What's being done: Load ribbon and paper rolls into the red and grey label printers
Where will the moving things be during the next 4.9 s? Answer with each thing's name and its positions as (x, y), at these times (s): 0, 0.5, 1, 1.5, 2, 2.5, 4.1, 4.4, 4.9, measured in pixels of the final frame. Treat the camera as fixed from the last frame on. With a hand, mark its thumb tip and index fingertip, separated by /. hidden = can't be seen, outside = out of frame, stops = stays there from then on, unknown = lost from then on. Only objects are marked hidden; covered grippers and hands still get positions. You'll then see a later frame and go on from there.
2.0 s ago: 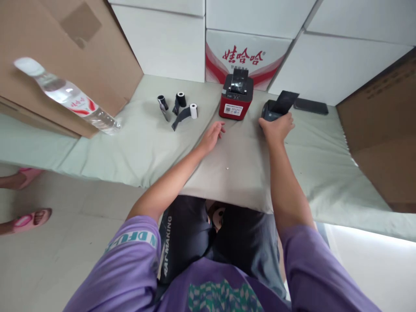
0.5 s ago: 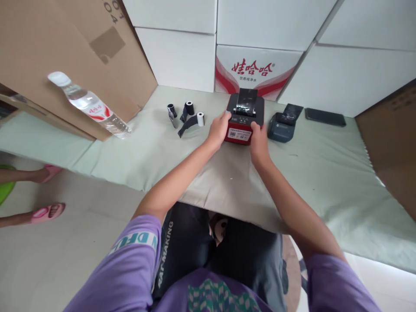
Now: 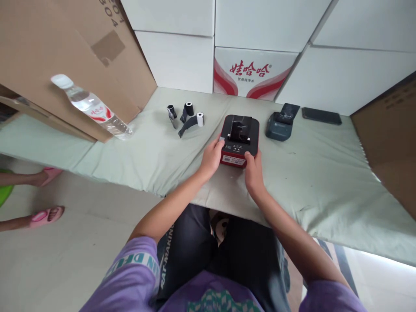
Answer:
black ribbon roll: hidden hidden hidden (239, 130) (239, 130) (240, 136) (165, 118) stops
left hand: (222, 137)/(230, 134) (221, 137)/(226, 124) (223, 138)/(227, 122) (222, 139)/(227, 123) (219, 126)/(229, 136) (235, 138)/(236, 142) (176, 121)/(166, 116) (174, 115)/(165, 112) (203, 122)/(204, 115)
right hand: (249, 150)/(250, 140) (272, 133)/(266, 126) (263, 133)/(258, 128) (261, 134)/(258, 129) (262, 133)/(264, 126) (261, 131)/(259, 130) (255, 133)/(256, 132) stops

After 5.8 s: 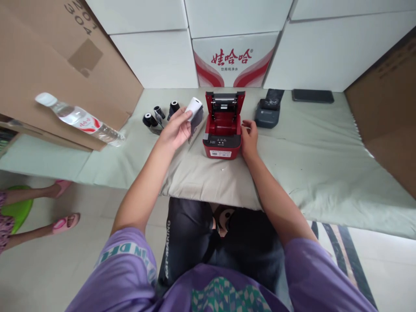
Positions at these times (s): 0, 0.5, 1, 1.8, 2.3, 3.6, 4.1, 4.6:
red label printer: (223, 133) (223, 134) (223, 134) (223, 134) (223, 135) (223, 134) (225, 93) (227, 98)
white roll with dark tail: (193, 109) (220, 125) (222, 128) (224, 131) (221, 132) hidden hidden hidden
left hand: (192, 109)/(193, 108) (221, 131)/(214, 123) (218, 130)/(221, 130) (221, 131)/(222, 132) (221, 137)/(221, 134) (207, 131)/(216, 121) (211, 82)/(223, 92) (201, 100)/(211, 99)
right hand: (241, 123)/(242, 122) (241, 124)/(242, 122) (241, 124)/(242, 123) (245, 114)/(243, 102) (249, 106)/(241, 109) (230, 139)/(235, 122) (221, 100)/(232, 82) (242, 105)/(259, 93)

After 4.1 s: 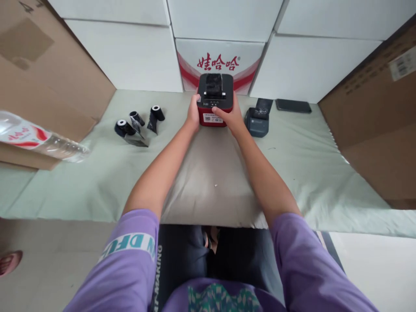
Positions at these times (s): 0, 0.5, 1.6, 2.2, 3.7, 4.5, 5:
small grey label printer: (257, 122) (257, 122) (223, 160) stops
left hand: (199, 86)/(212, 98) (187, 105)/(199, 105) (216, 142)/(223, 141) (210, 156)/(223, 143) (216, 136)/(215, 146) (218, 151)/(221, 151) (220, 153)/(220, 155)
right hand: (213, 108)/(222, 88) (233, 113)/(249, 101) (209, 173)/(236, 147) (248, 130)/(245, 127) (252, 135)/(241, 138) (251, 132)/(241, 143) (251, 132)/(240, 142)

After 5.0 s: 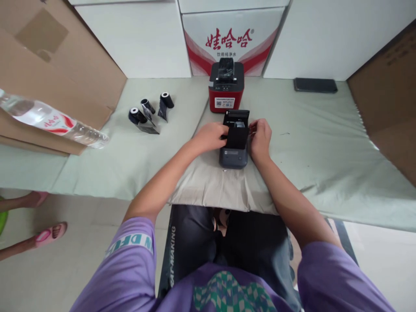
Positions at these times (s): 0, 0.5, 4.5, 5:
black ribbon roll: (136, 115) (136, 115) (236, 136) (237, 140)
black ribbon roll: (237, 137) (237, 135) (134, 100) (134, 100)
left hand: (229, 140)/(229, 142) (231, 140)/(238, 136) (233, 139)/(239, 133) (229, 143)/(233, 140)

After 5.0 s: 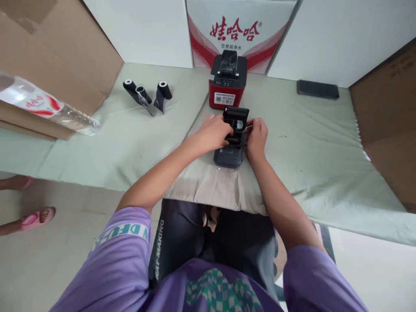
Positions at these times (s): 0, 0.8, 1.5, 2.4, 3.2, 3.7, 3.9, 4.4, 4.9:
red label printer: (228, 82) (228, 82) (228, 82) (228, 82) (228, 82) (229, 82) (229, 82) (224, 126) (228, 133)
small grey label printer: (231, 146) (230, 147) (229, 149) (229, 144) (267, 101) stops
left hand: (226, 141)/(230, 138) (227, 154)/(228, 157) (225, 139)/(227, 126) (214, 118)/(216, 117) (217, 126)/(218, 122) unknown
right hand: (259, 115)/(247, 126) (238, 123)/(235, 128) (237, 138)/(234, 133) (216, 157)/(245, 139) (258, 105)/(290, 90) unknown

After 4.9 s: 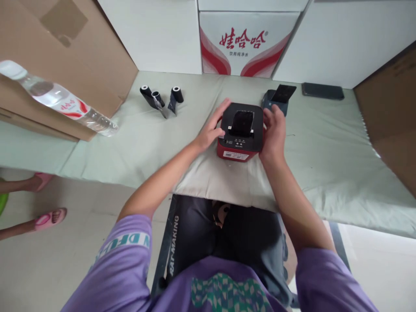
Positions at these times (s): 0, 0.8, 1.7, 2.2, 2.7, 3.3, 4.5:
white roll with dark tail: hidden hidden (243, 124) (242, 123) (242, 124) (138, 94) hidden
black ribbon roll: (177, 94) (177, 94) (177, 94) (177, 94) (177, 94) (177, 94) (177, 77)
left hand: (229, 125)/(232, 107) (228, 133)/(230, 105) (235, 121)/(232, 129) (228, 126)/(231, 127) (238, 128)/(241, 123) (149, 92)/(142, 91) (187, 82)/(174, 73)
right hand: (272, 111)/(265, 103) (269, 117)/(260, 104) (272, 114)/(263, 110) (269, 114)/(261, 113) stops

